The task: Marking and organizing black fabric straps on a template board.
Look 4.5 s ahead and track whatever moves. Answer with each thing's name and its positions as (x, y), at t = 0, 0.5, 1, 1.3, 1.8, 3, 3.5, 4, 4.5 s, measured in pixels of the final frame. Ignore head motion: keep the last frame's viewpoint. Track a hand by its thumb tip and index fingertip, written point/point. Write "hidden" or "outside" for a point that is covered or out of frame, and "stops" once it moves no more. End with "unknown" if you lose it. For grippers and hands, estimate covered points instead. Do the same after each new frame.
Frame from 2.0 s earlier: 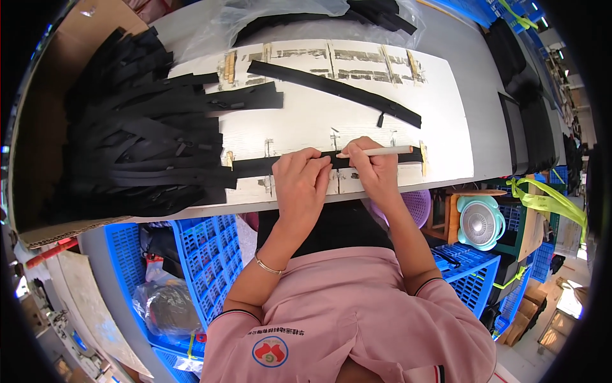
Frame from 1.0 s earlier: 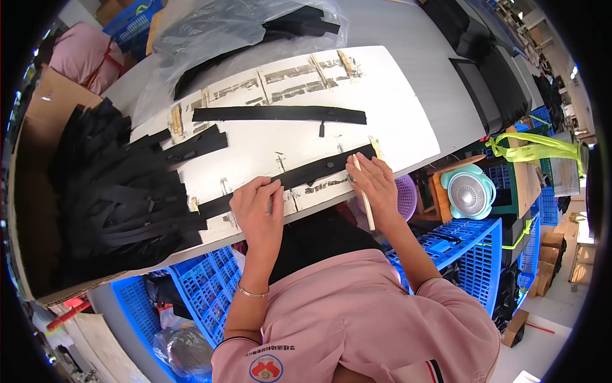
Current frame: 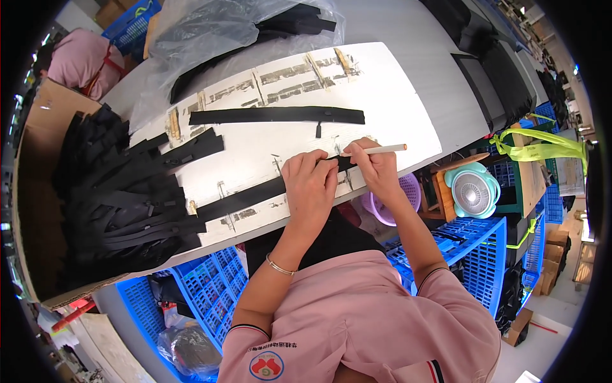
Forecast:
white marking pencil: (375, 150) (378, 151) (380, 160) (347, 154) (341, 109) (386, 176) (322, 186) (260, 180) (260, 184)
black zipper strap: (283, 185) (283, 184) (297, 178) (281, 169) (266, 111) (279, 110) stops
black zipper strap: (165, 161) (165, 161) (165, 161) (162, 162) (203, 171) (276, 185) (270, 188) (264, 192) (269, 189)
right hand: (353, 149)/(348, 151) (355, 151)/(352, 161) (353, 150)/(349, 148) (325, 163)/(334, 142) (319, 112)/(331, 95) (374, 168)/(374, 154) (292, 182)/(282, 173) (238, 189)/(236, 188) (240, 196)/(241, 200)

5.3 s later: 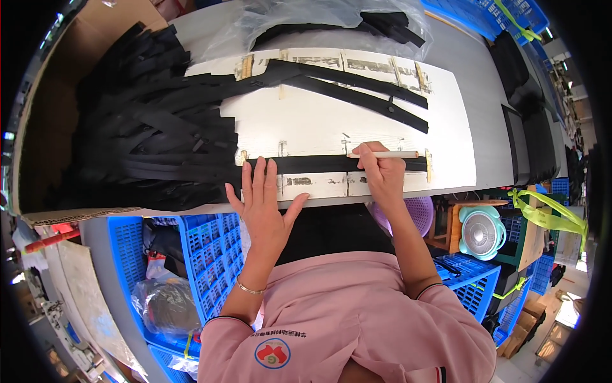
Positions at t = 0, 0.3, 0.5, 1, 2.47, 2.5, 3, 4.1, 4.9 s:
white marking pencil: (383, 154) (377, 156) (378, 157) (376, 160) (429, 159) (429, 159) (442, 163) (428, 179) (425, 194)
black zipper strap: (340, 164) (339, 163) (340, 163) (341, 163) (335, 163) (334, 163) (339, 156) (340, 122) (340, 122)
black zipper strap: hidden hidden hidden hidden hidden hidden hidden (267, 168) (338, 165)
left hand: (304, 195)/(271, 164) (317, 194)/(295, 161) (337, 177)/(336, 165) (336, 171)/(334, 165) (388, 167)/(388, 160) (388, 167)/(388, 160) (368, 186)/(366, 162) (340, 162)/(339, 158) (293, 198)/(278, 171)
right hand: (362, 148)/(355, 154) (356, 149)/(352, 155) (356, 150)/(353, 156) (355, 157)/(350, 164) (412, 154)/(403, 163) (411, 154)/(403, 164) (427, 155)/(415, 163) (408, 160)/(404, 149) (415, 180)/(423, 165)

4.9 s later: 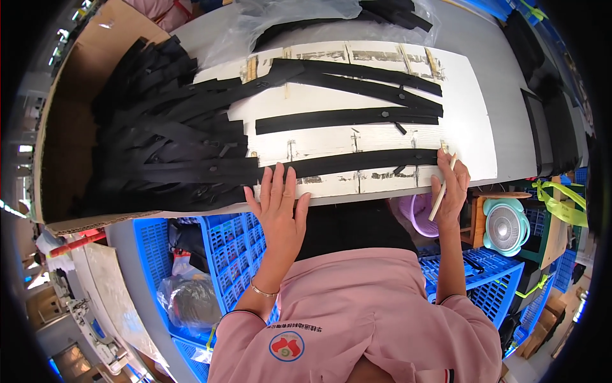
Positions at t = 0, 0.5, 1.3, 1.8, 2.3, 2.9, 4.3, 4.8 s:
white marking pencil: (443, 188) (443, 187) (354, 157) (331, 153) (328, 157) (398, 148) (460, 148) (449, 149)
left hand: (307, 196)/(290, 170) (303, 181)/(291, 157) (301, 186)/(292, 162) (306, 185)/(287, 161) (306, 184)/(288, 160) (304, 186)/(287, 160) (341, 178)/(343, 161) (406, 164)/(405, 153)
right hand: (432, 174)/(440, 157) (437, 172)/(441, 158) (322, 155)/(315, 151) (306, 154)/(300, 151) (303, 160)/(302, 165) (375, 141)/(365, 148) (443, 140)/(430, 148) (431, 142)/(419, 150)

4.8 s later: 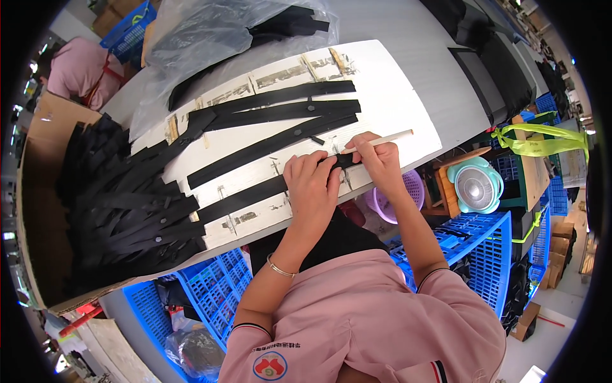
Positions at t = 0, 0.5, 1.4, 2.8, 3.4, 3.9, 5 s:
white marking pencil: (379, 141) (374, 145) (393, 148) (373, 188) (384, 182) (385, 179) (263, 187)
black zipper strap: (282, 184) (282, 184) (286, 182) (277, 141) stops
black zipper strap: hidden hidden hidden (256, 201) (284, 179) (287, 185) (280, 188)
left hand: (338, 171)/(333, 160) (337, 171)/(333, 161) (319, 203)/(308, 180) (319, 178)/(321, 166) (267, 213)/(242, 190) (259, 231)/(225, 210) (263, 228)/(227, 208)
right hand: (357, 140)/(348, 152) (352, 144)/(346, 153) (375, 145)/(365, 158) (348, 167)/(347, 149) (371, 169)/(370, 152) (375, 167)/(371, 149) (240, 193)/(240, 195)

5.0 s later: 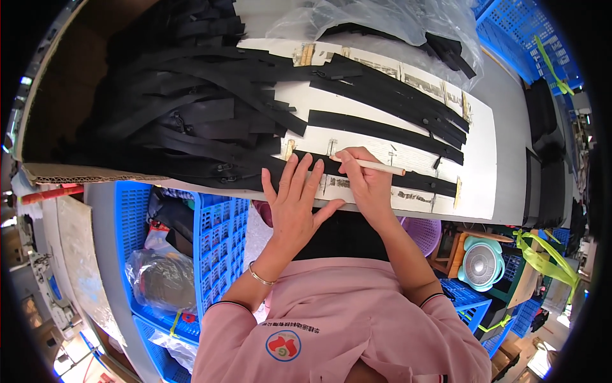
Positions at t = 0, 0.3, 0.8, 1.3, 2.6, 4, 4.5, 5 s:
white marking pencil: (368, 165) (368, 165) (365, 169) (423, 179) (450, 199) (453, 190) (454, 191) (460, 181)
black zipper strap: (382, 175) (383, 176) (386, 176) (393, 176) (400, 177) (406, 180) (401, 182) (394, 182)
left hand: (337, 201)/(319, 162) (336, 201)/(318, 164) (336, 201)/(318, 164) (348, 206)/(330, 164) (373, 205)/(369, 177) (421, 189)/(424, 180) (421, 189)/(424, 181) (417, 183)/(423, 169)
right hand: (344, 157)/(338, 158) (343, 156)/(337, 158) (340, 165)/(336, 172) (406, 165)/(396, 170) (431, 180)/(424, 179) (440, 179)/(434, 179) (441, 183)/(432, 187) (447, 175)/(435, 181)

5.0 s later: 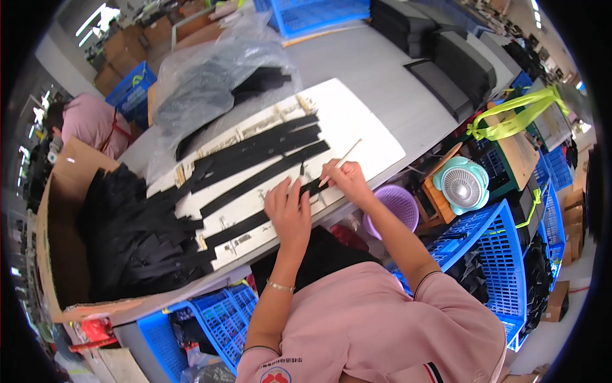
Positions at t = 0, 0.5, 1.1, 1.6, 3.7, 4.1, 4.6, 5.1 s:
white marking pencil: (341, 161) (331, 154) (327, 154) (325, 158) (353, 186) (330, 215) (357, 202) (286, 207)
black zipper strap: (268, 214) (268, 204) (264, 204) (260, 197) (246, 123) stops
black zipper strap: hidden hidden hidden hidden (218, 235) (250, 228) (273, 212) (271, 213)
left hand: (306, 195)/(299, 183) (280, 221)/(268, 207) (280, 220)/(265, 204) (277, 212)/(262, 196) (261, 215)/(258, 211) (284, 211)/(279, 199) (248, 250)/(229, 236) (247, 251)/(226, 238)
right hand: (325, 167)/(322, 180) (315, 161)/(313, 173) (312, 159)/(310, 172) (310, 162)/(307, 171) (330, 175)/(324, 169) (320, 208)/(314, 191) (348, 187)/(340, 175) (262, 212)/(258, 210)

